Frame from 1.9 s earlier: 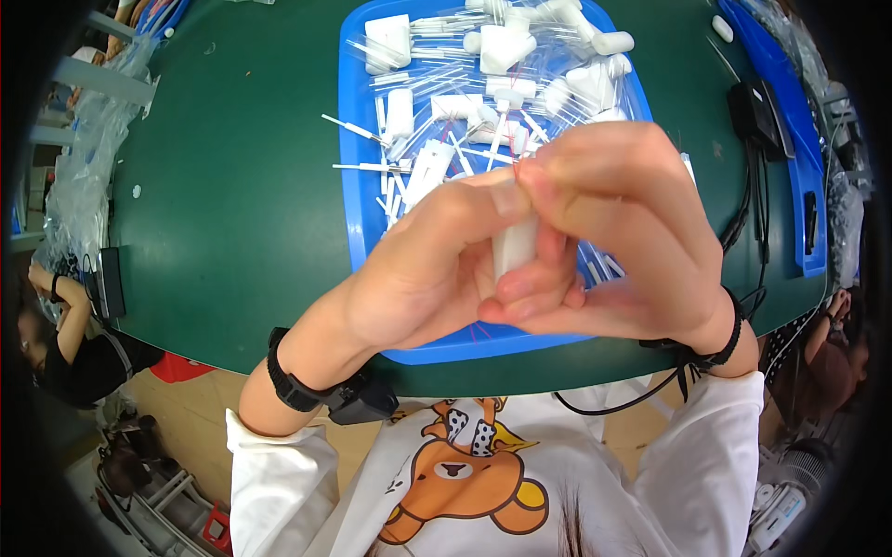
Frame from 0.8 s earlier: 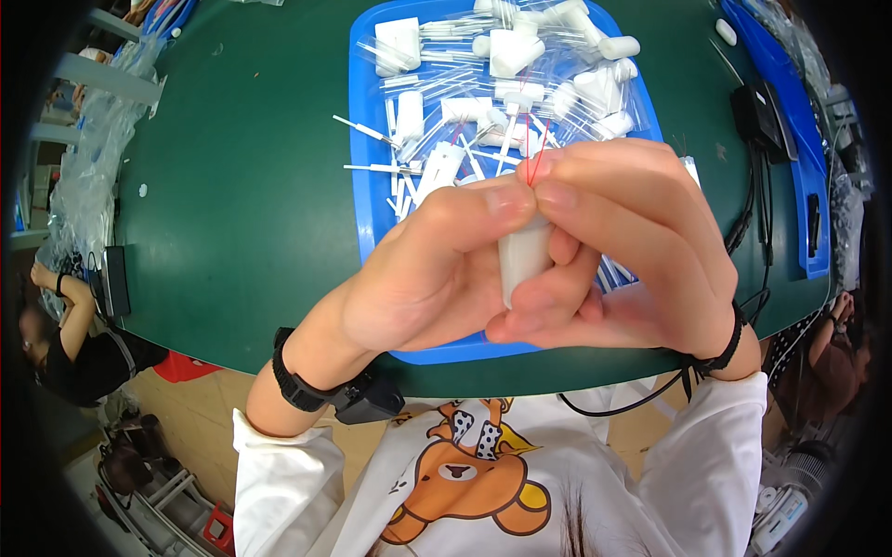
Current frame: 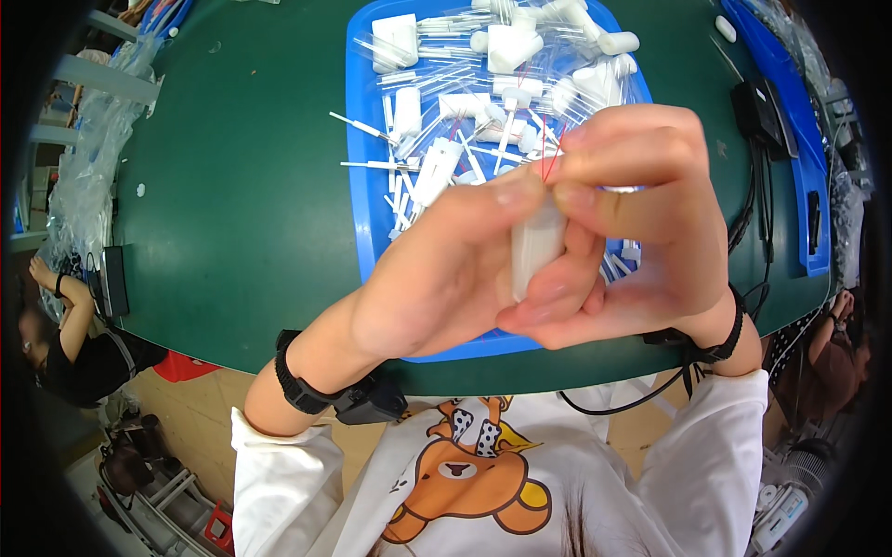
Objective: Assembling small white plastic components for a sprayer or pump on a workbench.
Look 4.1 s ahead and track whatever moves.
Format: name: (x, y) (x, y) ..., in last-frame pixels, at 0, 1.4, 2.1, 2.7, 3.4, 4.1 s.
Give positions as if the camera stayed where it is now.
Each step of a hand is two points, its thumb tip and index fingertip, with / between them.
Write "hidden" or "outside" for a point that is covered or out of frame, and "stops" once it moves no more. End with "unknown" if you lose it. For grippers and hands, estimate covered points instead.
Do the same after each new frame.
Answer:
white cylindrical cartridge with red wires: (537, 245) (566, 178) (563, 224) (511, 171) (472, 153) (506, 184)
left hand: (483, 159)/(600, 242) (570, 194)/(593, 135) (542, 179)/(621, 184) (553, 166)/(598, 164) (539, 170)/(546, 161) (560, 218)/(551, 220)
right hand: (519, 308)/(562, 202) (610, 186)/(629, 171) (609, 206)/(624, 182) (613, 197)/(625, 176) (594, 191)/(592, 168) (686, 215)/(695, 189)

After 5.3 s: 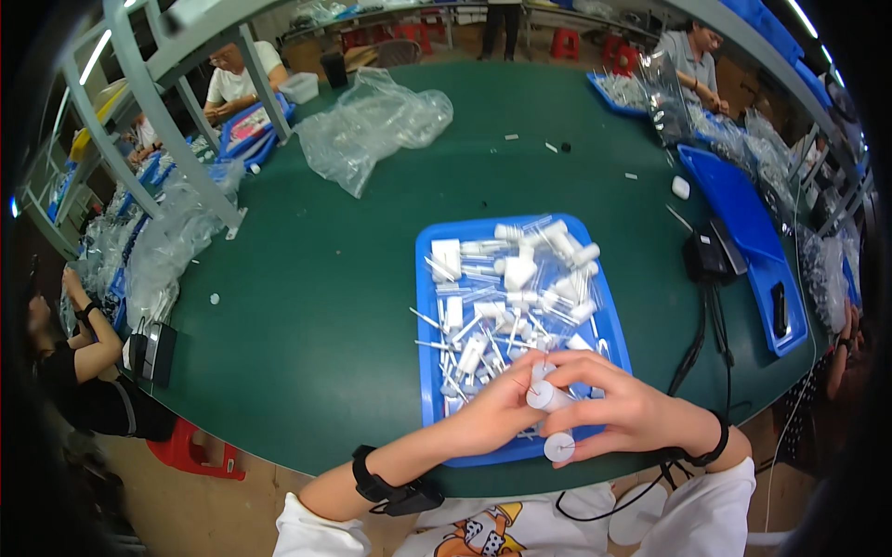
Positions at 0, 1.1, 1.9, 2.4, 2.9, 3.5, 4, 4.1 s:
white cylindrical cartridge with red wires: (542, 372) outside (248, 492) hidden hidden hidden hidden hidden
white cylindrical cartridge with red wires: (548, 397) outside (240, 475) (336, 520) hidden hidden hidden hidden
white cylindrical cartridge with red wires: (559, 447) (345, 27) (279, 511) (333, 541) hidden hidden hidden hidden
left hand: (556, 409)/(571, 365) (574, 420)/(572, 419) outside/(563, 549) outside outside/(536, 554) (501, 537)/(492, 526) (485, 367)/(481, 351) (473, 352)/(459, 335)
right hand: (562, 465)/(549, 432) (366, 79)/(321, 9) (306, 551)/(268, 509) (335, 547)/(347, 527) (313, 502)/(321, 491) (590, 367)/(592, 357) (584, 383)/(579, 370) (588, 382)/(584, 370)

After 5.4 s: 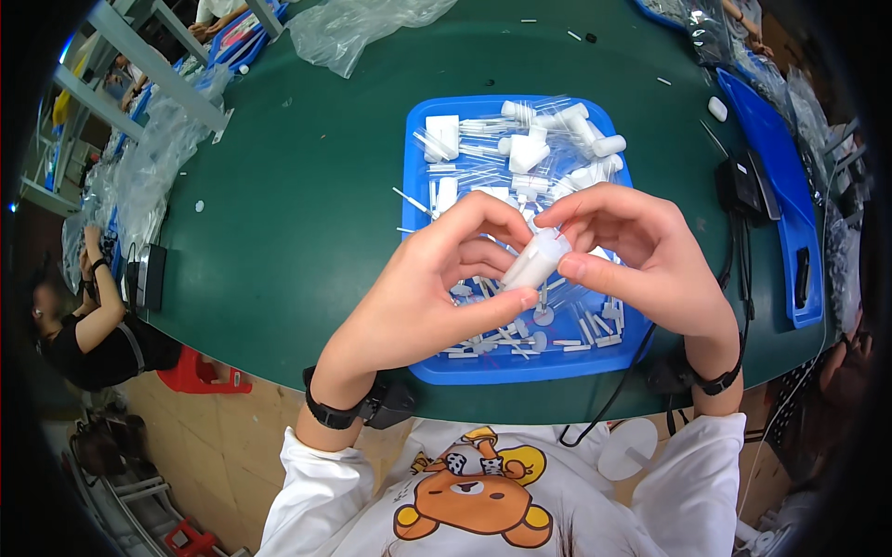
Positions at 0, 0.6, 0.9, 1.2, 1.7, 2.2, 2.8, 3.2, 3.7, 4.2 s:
white cylindrical cartridge with red wires: (537, 262) (539, 258) (548, 251) (565, 258) (601, 247) (576, 287) (598, 272) (586, 278) (624, 209) (579, 246)
left hand: (534, 304)/(527, 238) (523, 288)/(528, 247) (532, 285)/(529, 236) (518, 283)/(514, 237) (518, 274)/(519, 248) (517, 284)/(522, 268) (522, 271)/(533, 245) (527, 267)/(540, 219) (517, 284)/(554, 220) (529, 292)/(555, 240)
right hand: (567, 267)/(543, 219) (575, 273)/(553, 225) (552, 275)/(543, 227) (558, 274)/(553, 242) (590, 252)/(577, 234) (577, 305)/(562, 285) (592, 293)/(571, 266) (574, 302)/(550, 275) (625, 218)/(595, 172) (577, 275)/(569, 220)

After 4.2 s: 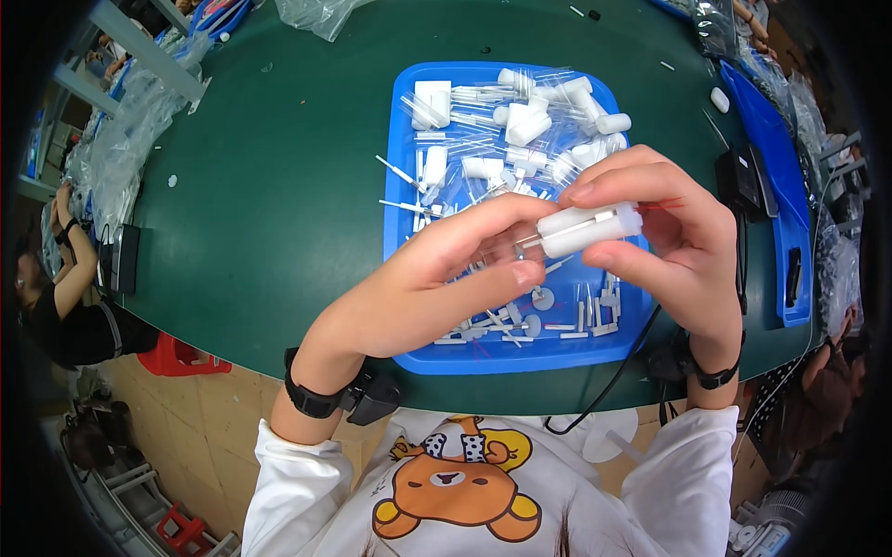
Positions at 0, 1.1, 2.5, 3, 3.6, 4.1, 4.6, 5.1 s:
white cylindrical cartridge with red wires: (587, 228) (571, 245) (537, 251) (524, 269) (498, 261) (496, 276) (507, 258) (512, 251)
left hand: (532, 278)/(560, 221) (542, 251)/(571, 251) (531, 238)/(573, 252) (519, 255)/(558, 262) (489, 196)/(546, 217) (493, 214)/(539, 227) (503, 199)/(554, 236) (484, 190)/(556, 254)
right hand: (589, 263)/(584, 200) (560, 269)/(543, 183) (570, 245)/(566, 215) (558, 271)/(550, 234) (513, 327)/(513, 222) (516, 307)/(518, 237) (531, 298)/(525, 213) (517, 311)/(527, 195)

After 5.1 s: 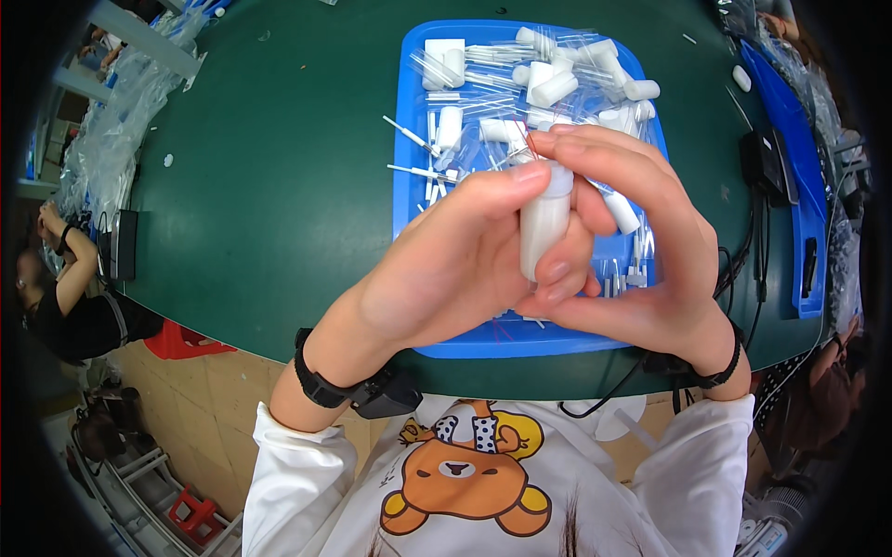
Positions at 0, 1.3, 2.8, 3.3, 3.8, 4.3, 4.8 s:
white cylindrical cartridge with red wires: (545, 223) (547, 244) (548, 236) (375, 415) (389, 393) (384, 393) (375, 429)
left hand: (514, 149)/(597, 228) (528, 168)/(598, 255) (528, 161)/(605, 214) (383, 414)/(389, 423) (402, 381)/(415, 391) (392, 377)/(404, 396) (358, 426)/(388, 415)
right hand: (545, 291)/(565, 157) (535, 308)/(568, 176) (583, 324)/(650, 163) (666, 311)/(709, 211) (662, 302)/(682, 217) (657, 299)/(665, 229) (649, 306)/(645, 255)

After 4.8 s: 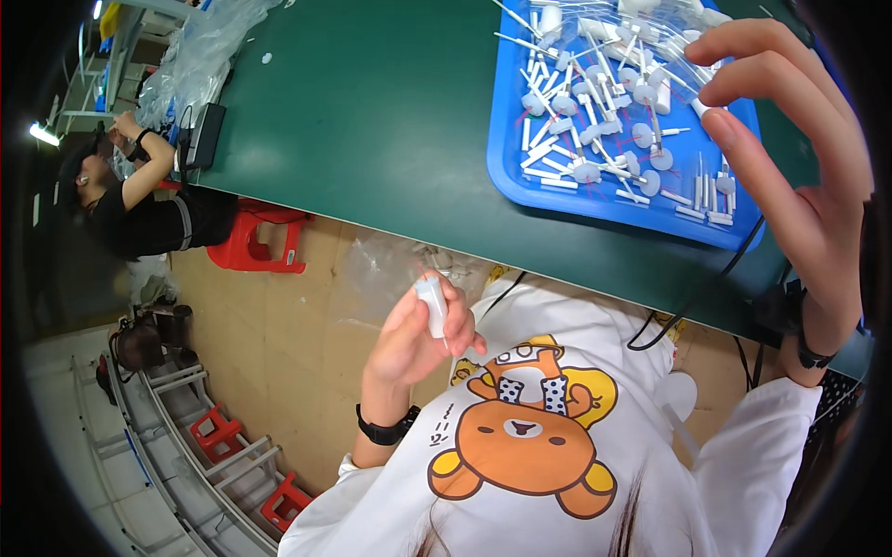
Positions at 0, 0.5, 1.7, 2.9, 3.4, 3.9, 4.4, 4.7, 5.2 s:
white cylindrical cartridge with red wires: (433, 305) (458, 326) (612, 302) (627, 248) (607, 260) (608, 226) (619, 211) (604, 174) (596, 182)
left hand: (416, 296)/(452, 292) (430, 340)/(493, 313) (654, 355)/(636, 273) (662, 293)/(645, 209) (595, 267)/(660, 185) (579, 221)/(632, 191) (558, 174)/(663, 195) (551, 192)/(604, 132) (558, 232)/(581, 131)
right hand: (739, 181)/(729, 115) (690, 248)/(672, 187) (689, 274)/(660, 235) (679, 228)/(682, 174) (598, 350)/(636, 156) (603, 293)/(644, 151) (603, 312)/(646, 116) (629, 293)/(689, 163) (693, 230)/(710, 182)

